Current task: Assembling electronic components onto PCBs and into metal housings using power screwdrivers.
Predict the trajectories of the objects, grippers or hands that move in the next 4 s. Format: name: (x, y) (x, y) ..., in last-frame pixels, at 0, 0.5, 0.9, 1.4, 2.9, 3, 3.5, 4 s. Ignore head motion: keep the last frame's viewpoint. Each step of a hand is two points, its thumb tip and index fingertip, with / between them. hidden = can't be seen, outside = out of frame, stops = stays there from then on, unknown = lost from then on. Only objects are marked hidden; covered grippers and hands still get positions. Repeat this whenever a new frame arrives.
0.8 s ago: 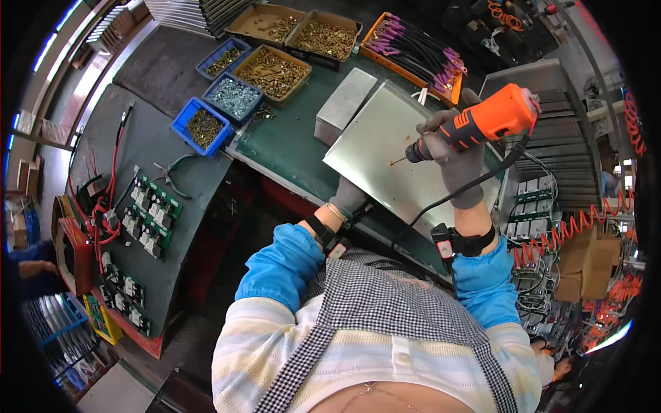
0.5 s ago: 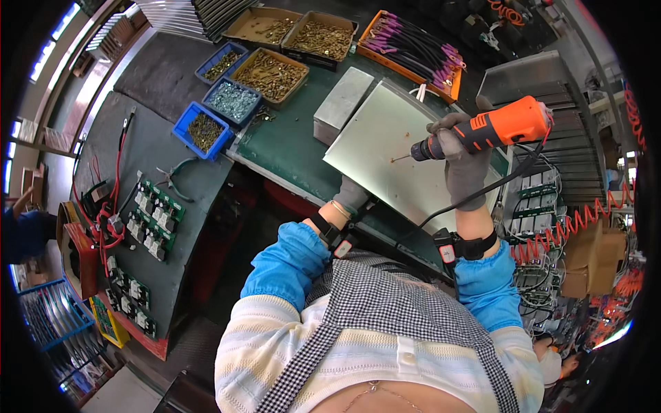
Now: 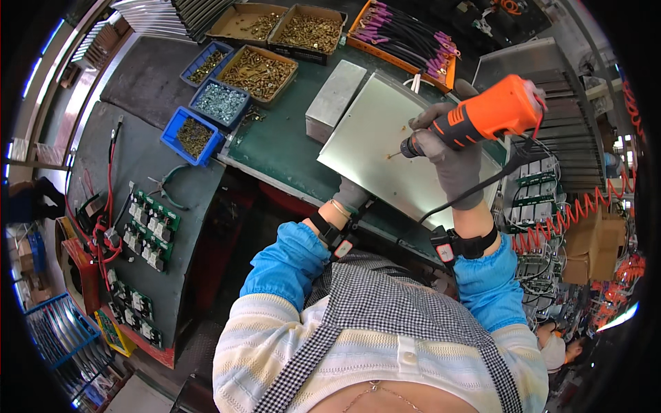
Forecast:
orange and black power screwdriver: (472, 121) (467, 101) (465, 104) (447, 107) (491, 104) (492, 107) (492, 102) (479, 76)
left hand: (381, 175)/(380, 158) (379, 178)/(383, 160) (373, 171)/(380, 160) (372, 172)/(378, 163) (336, 161)/(342, 154) (337, 162)/(344, 157) unknown
right hand: (421, 131)/(441, 97) (421, 116)/(446, 70) (418, 127)/(421, 101) (399, 140)/(407, 124) (463, 97)/(482, 79) (464, 99)/(483, 80) (461, 91)/(486, 78) (445, 79)/(460, 61)

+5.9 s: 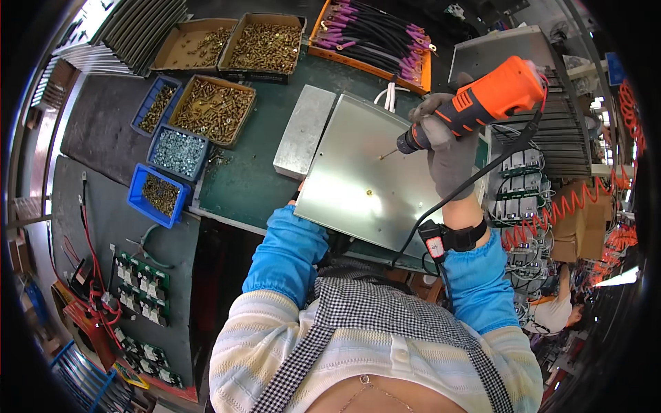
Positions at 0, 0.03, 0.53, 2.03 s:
orange and black power screwdriver: (471, 108) (470, 107) (462, 104) (463, 233)
right hand: (422, 117)/(448, 76) (420, 117)/(447, 76) (415, 119)/(424, 105) (464, 231)/(459, 225)

